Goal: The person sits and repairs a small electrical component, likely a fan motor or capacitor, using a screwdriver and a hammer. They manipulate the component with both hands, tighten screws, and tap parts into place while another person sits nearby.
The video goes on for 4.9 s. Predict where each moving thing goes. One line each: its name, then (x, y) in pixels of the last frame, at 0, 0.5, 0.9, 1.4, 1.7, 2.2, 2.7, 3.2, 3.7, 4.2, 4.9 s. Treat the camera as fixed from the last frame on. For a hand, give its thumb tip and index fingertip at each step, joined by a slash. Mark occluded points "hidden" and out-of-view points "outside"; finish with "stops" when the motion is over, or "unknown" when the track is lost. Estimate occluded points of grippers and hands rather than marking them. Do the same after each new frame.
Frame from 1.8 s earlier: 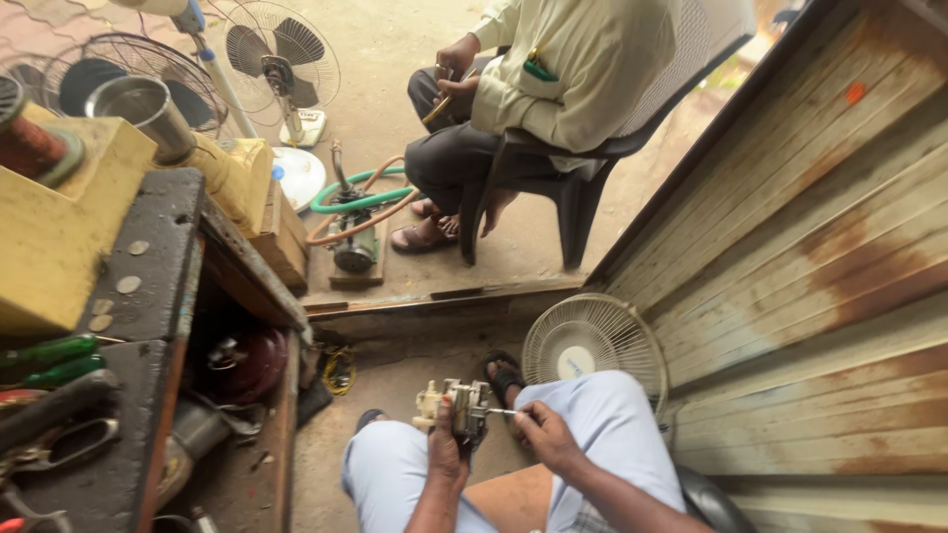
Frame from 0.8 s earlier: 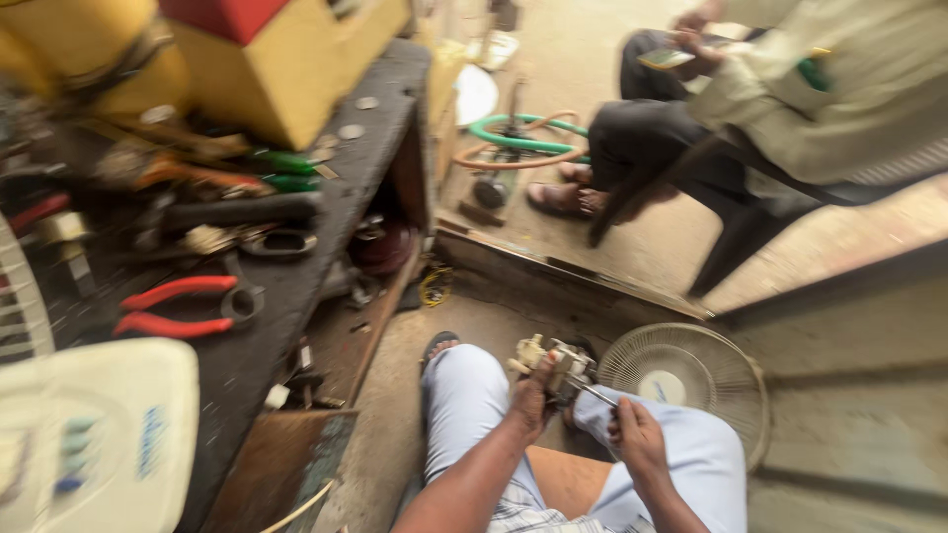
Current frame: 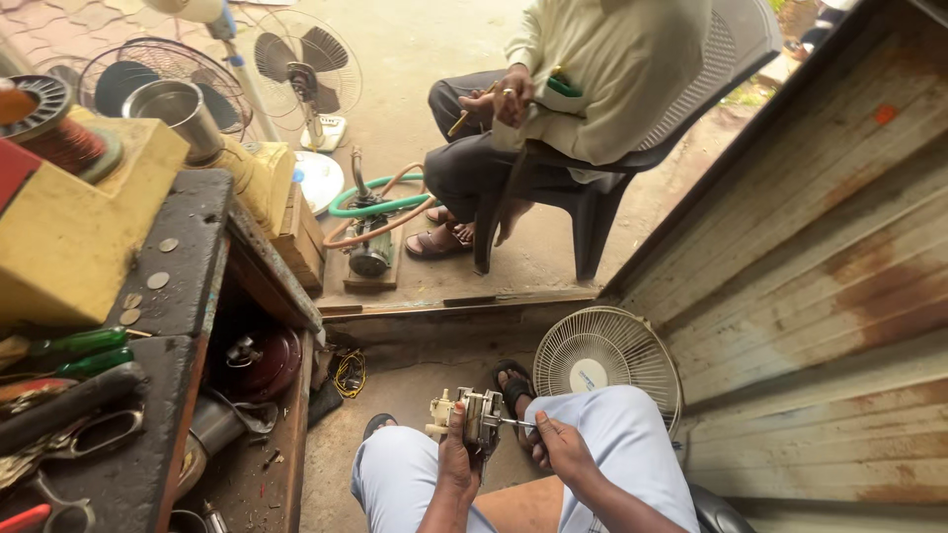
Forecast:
right hand: (529, 394)/(516, 427) (527, 399)/(515, 435) (533, 402)/(519, 437) (523, 409)/(520, 441) (520, 409)/(516, 428) (529, 389)/(521, 430) (520, 402)/(516, 435) (526, 403)/(516, 437) (532, 388)/(517, 401) (529, 393)/(519, 432) (515, 408)/(516, 423)

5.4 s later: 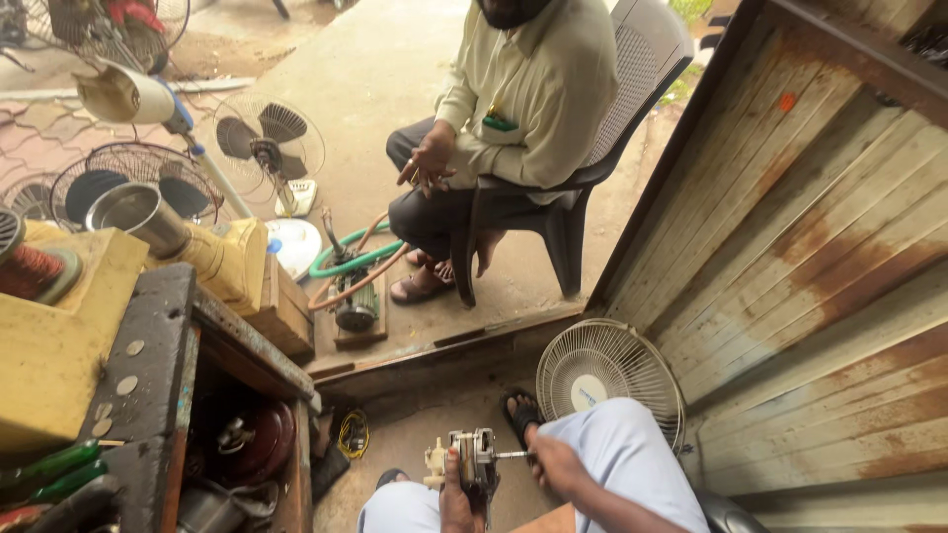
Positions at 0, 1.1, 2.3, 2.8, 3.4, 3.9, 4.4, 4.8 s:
left hand: (445, 427)/(472, 423) (458, 431)/(484, 432) (458, 444)/(482, 442) (460, 445)/(480, 443) (463, 442)/(484, 443) (448, 429)/(473, 427) (441, 439)/(460, 429) (455, 436)/(474, 432)
right hand: (517, 410)/(513, 445) (517, 436)/(512, 459) (515, 444)/(519, 455) (521, 441)/(526, 464) (531, 435)/(532, 474) (516, 452)/(513, 457) (508, 440)/(513, 447) (520, 433)/(521, 463)

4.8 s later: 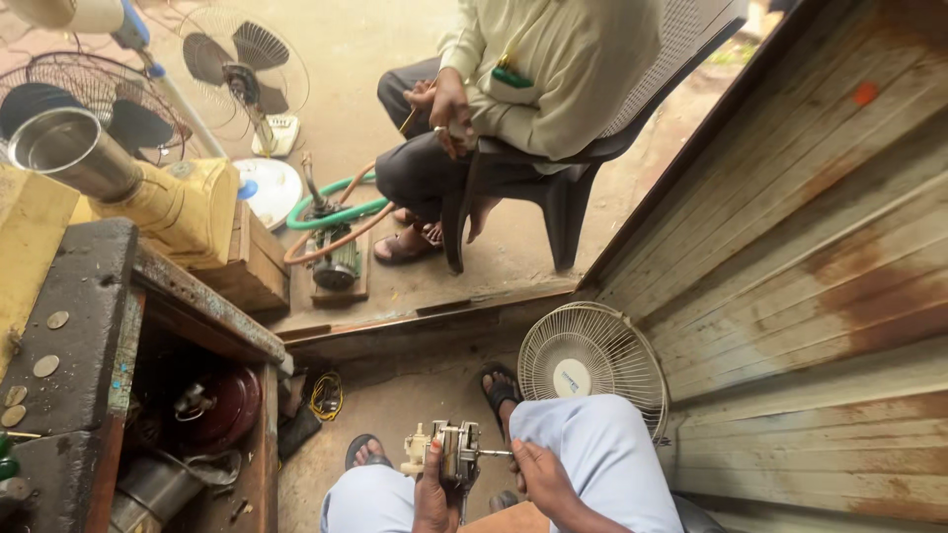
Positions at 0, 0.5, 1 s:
left hand: (432, 426)/(453, 420) (430, 428)/(450, 417) (440, 422)/(470, 408)

